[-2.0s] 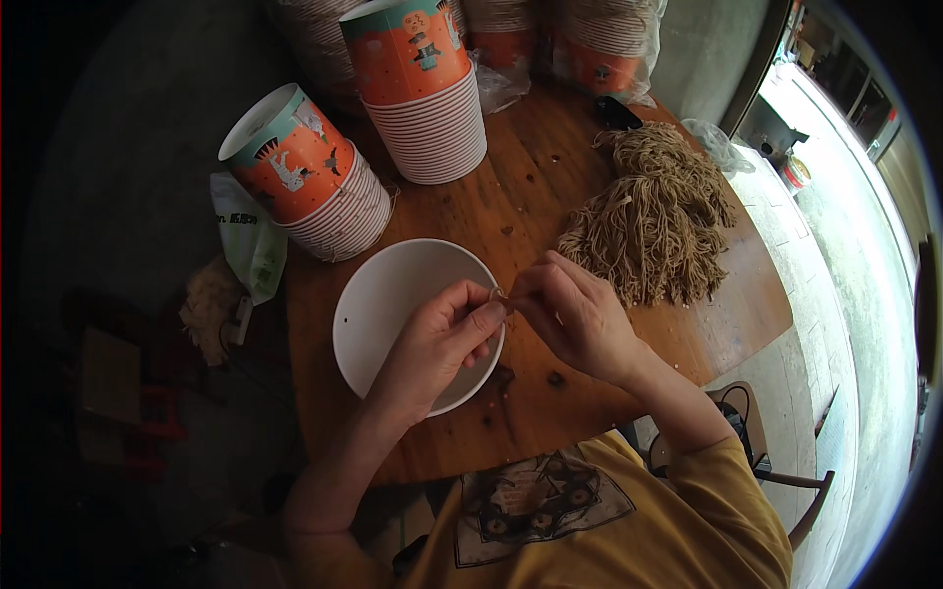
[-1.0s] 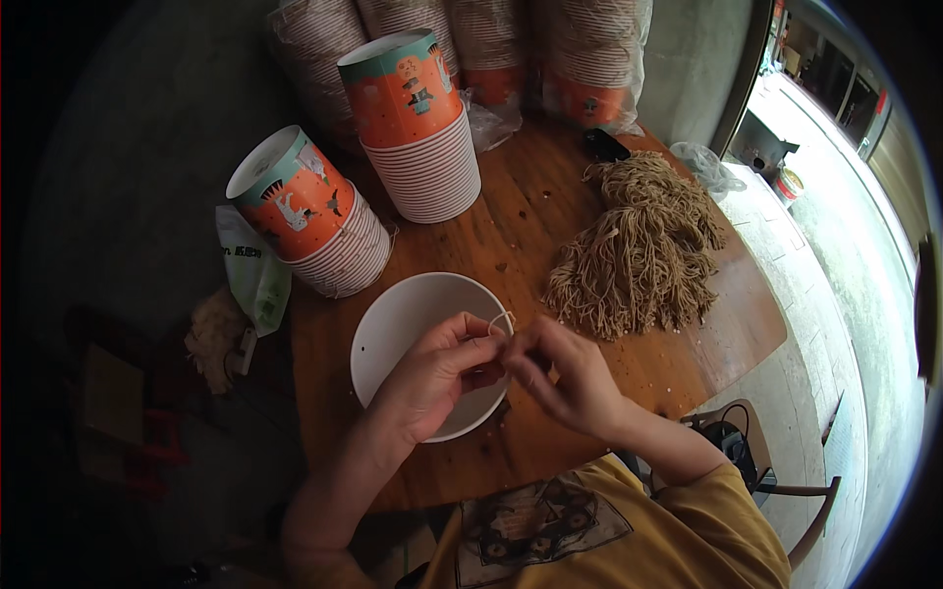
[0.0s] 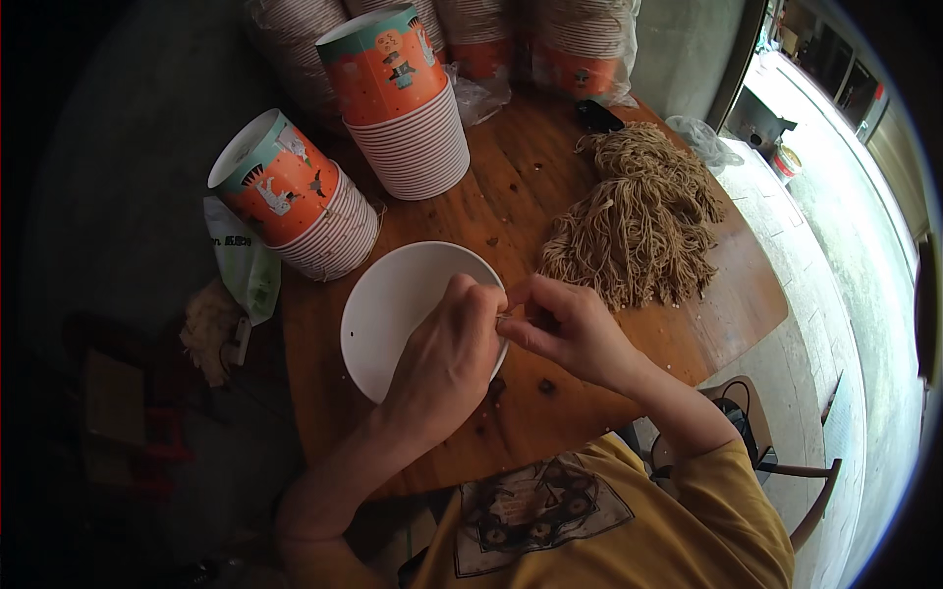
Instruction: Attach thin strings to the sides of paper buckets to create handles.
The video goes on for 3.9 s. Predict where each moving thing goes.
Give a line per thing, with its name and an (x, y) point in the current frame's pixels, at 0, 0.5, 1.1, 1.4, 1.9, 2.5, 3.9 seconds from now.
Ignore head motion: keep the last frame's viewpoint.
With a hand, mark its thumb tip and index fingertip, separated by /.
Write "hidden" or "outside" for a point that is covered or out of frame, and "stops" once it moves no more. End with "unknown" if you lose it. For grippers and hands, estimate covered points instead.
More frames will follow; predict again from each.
orange paper bucket with white interior: (424, 327) (428, 324) (430, 324) (433, 324) (437, 319) (439, 318) (447, 315)
thin tan string: (502, 315) (506, 314) (517, 323) (522, 322) (527, 315) (524, 315) (534, 325)
left hand: (488, 319)/(492, 303) (484, 329)/(487, 298) (503, 325)/(499, 316) (512, 324)/(510, 309) (518, 323)/(515, 301) (510, 322)/(509, 320) (528, 336)/(516, 326)
right hand: (512, 330)/(516, 311) (518, 322)/(526, 313) (520, 335)/(527, 324) (529, 332)/(534, 326) (533, 327)/(540, 323) (530, 329)/(537, 321) (545, 315)/(542, 317)

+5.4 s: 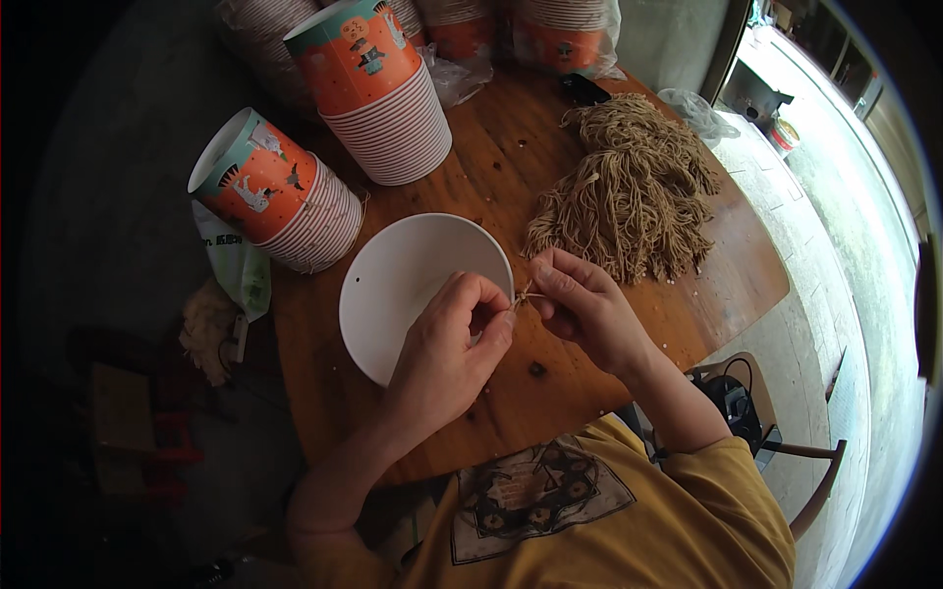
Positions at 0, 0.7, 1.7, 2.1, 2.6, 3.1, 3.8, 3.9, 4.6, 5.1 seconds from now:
orange paper bucket with white interior: (426, 302) (427, 302) (427, 300) (435, 298) (401, 338) (397, 332) (396, 330) (390, 324) (438, 297) (469, 293)
thin tan string: (523, 297) (521, 309) (530, 371) (506, 393) (466, 280) (457, 278) (446, 237) (426, 219) (461, 221) (534, 273)
left hand: (508, 318)/(497, 309) (507, 319)/(499, 312) (503, 351)/(523, 308) (455, 375)/(474, 343) (319, 323)/(331, 324) (458, 385)/(453, 356) (464, 381)/(451, 363) (441, 370)/(430, 358) (426, 299)/(426, 295) (420, 285)/(422, 280)
right hand: (544, 261)/(538, 285) (535, 292)/(533, 293) (553, 404)/(546, 396) (547, 397)/(523, 397) (667, 231)/(641, 214) (598, 245)/(572, 234) (542, 175)/(514, 173) (550, 149)/(537, 145) (518, 304)/(518, 291) (535, 343)/(537, 315)

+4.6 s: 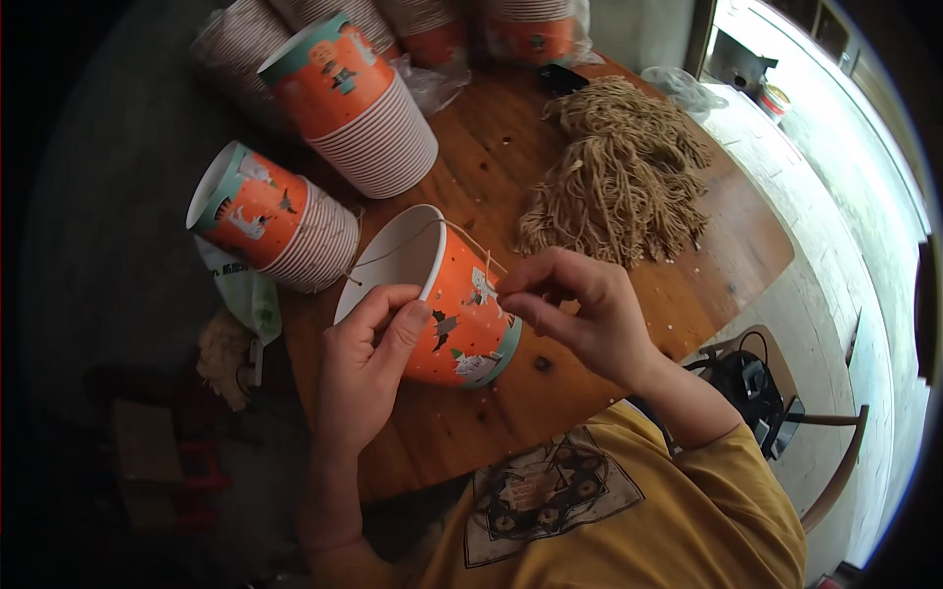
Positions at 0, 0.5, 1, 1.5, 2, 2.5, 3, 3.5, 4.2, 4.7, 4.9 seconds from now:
orange paper bucket with white interior: (435, 302) (469, 295) (492, 297) (481, 288) (437, 291) (446, 288) (451, 289) (473, 277) (458, 279) (463, 283) (465, 305)
thin tan string: (449, 225) (528, 268) (554, 265) (513, 233) (461, 232) (504, 240) (507, 242) (481, 234) (485, 212) (503, 215) (503, 231)
left hand: (422, 304)/(424, 301) (417, 292)/(421, 286) (466, 295)/(443, 286) (478, 305)/(477, 298) (442, 301)/(449, 284) (378, 293)/(383, 272) (387, 297)/(391, 276) (437, 307)/(436, 279) (475, 310)/(473, 273) (498, 309)/(501, 283) (530, 314)/(528, 308)
right hand: (514, 301)/(513, 288) (536, 338)/(536, 310) (558, 332)/(566, 324) (565, 331)/(577, 319) (515, 322)/(526, 307) (502, 342)/(521, 326) (508, 344)/(526, 326) (507, 338)/(519, 315) (518, 317)/(521, 299) (527, 324)/(532, 307) (553, 329)/(567, 317)

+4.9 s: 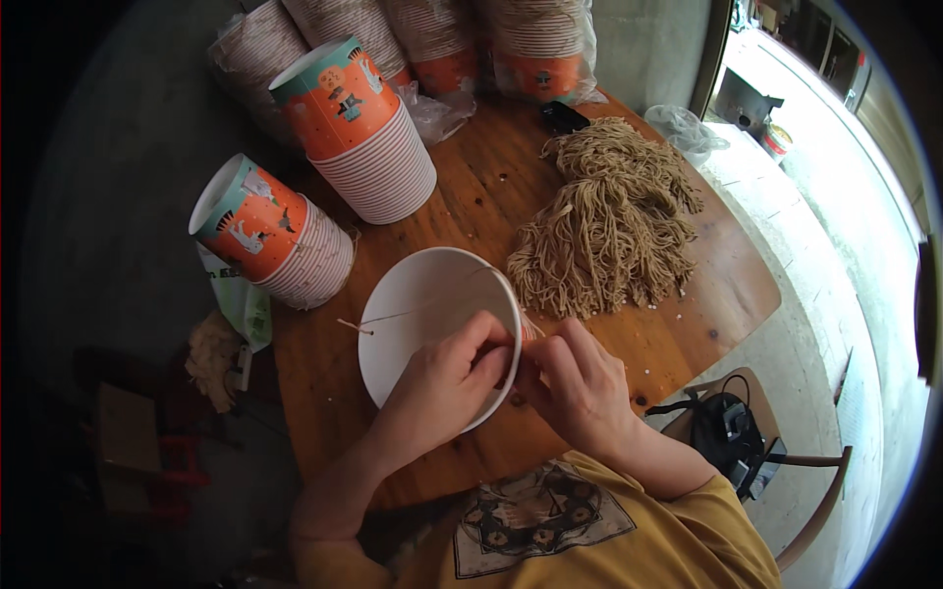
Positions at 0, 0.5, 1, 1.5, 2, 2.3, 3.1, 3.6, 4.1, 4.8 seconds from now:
orange paper bucket with white interior: (442, 339) (462, 327) (477, 322) (484, 320) (489, 320) (494, 323) (497, 320) (499, 322) stops
thin tan string: (483, 271) (517, 296) (460, 306) (459, 305) (461, 307) (465, 306) (578, 305) (574, 298) (581, 323) (588, 325)
left hand: (503, 352)/(502, 346) (520, 320)/(521, 322) (555, 301)/(559, 298) (558, 301)/(566, 297) (566, 290)/(567, 276) (572, 305)/(579, 301) (574, 293)/(579, 293) (575, 310)/(577, 294) (570, 322)/(569, 297) (583, 333)/(582, 319)
right hand: (525, 368)/(538, 357) (571, 342)/(565, 329) (543, 294)/(531, 287) (521, 276)/(511, 269) (535, 281)/(525, 272) (537, 277)/(528, 266) (586, 321)/(602, 313) (608, 310)/(593, 291) (594, 324)/(597, 314) (597, 323)/(596, 315)

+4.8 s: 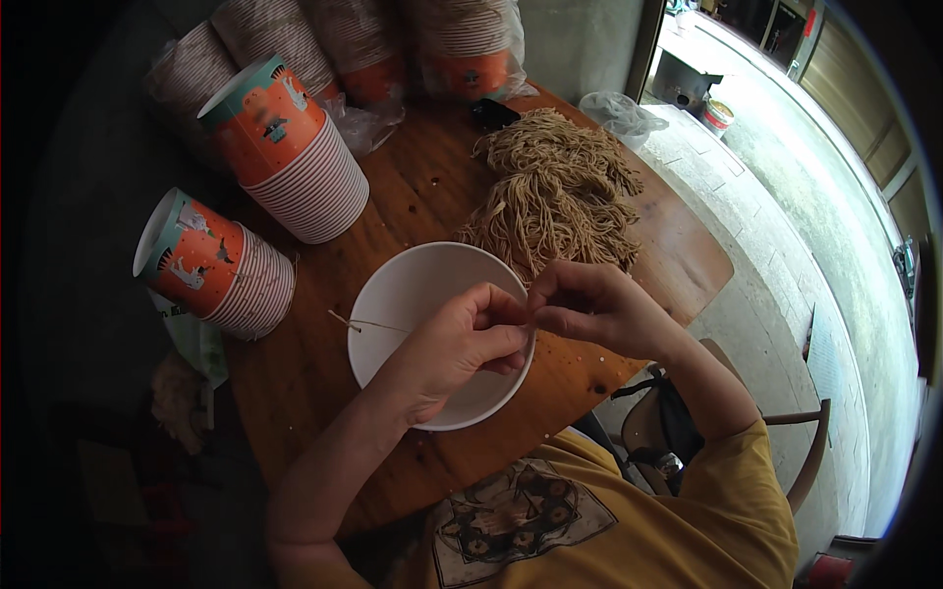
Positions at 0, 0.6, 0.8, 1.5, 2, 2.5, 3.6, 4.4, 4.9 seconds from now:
left hand: (525, 332)/(523, 317) (527, 318)/(531, 319) (520, 313)/(525, 313) (511, 310)/(517, 305) (518, 314)/(520, 308) (520, 325)/(523, 313) (522, 332)/(521, 291) (516, 344)/(515, 324) (505, 334)/(519, 318)

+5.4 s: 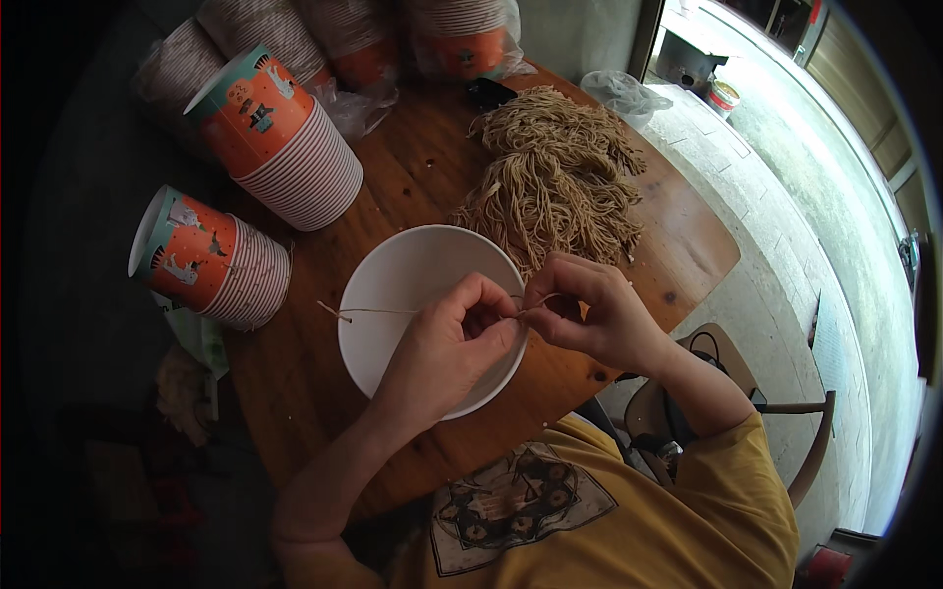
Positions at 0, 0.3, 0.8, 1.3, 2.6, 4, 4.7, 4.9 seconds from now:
thin tan string: (522, 312) (522, 317) (521, 314) (522, 309) (452, 298) (442, 302) (440, 313) (439, 315)
left hand: (516, 326)/(510, 315) (516, 325)/(511, 315) (511, 319)/(508, 310) (512, 310)/(513, 301) (525, 315)/(529, 313) (518, 307)/(516, 308) (513, 308)/(512, 301) (515, 313)/(510, 301)
right hand: (532, 321)/(537, 309) (535, 324)/(541, 311) (533, 325)/(539, 312) (534, 320)/(541, 306) (539, 307)/(539, 304) (530, 316)/(528, 289) (552, 316)/(542, 294) (556, 312)/(550, 295)

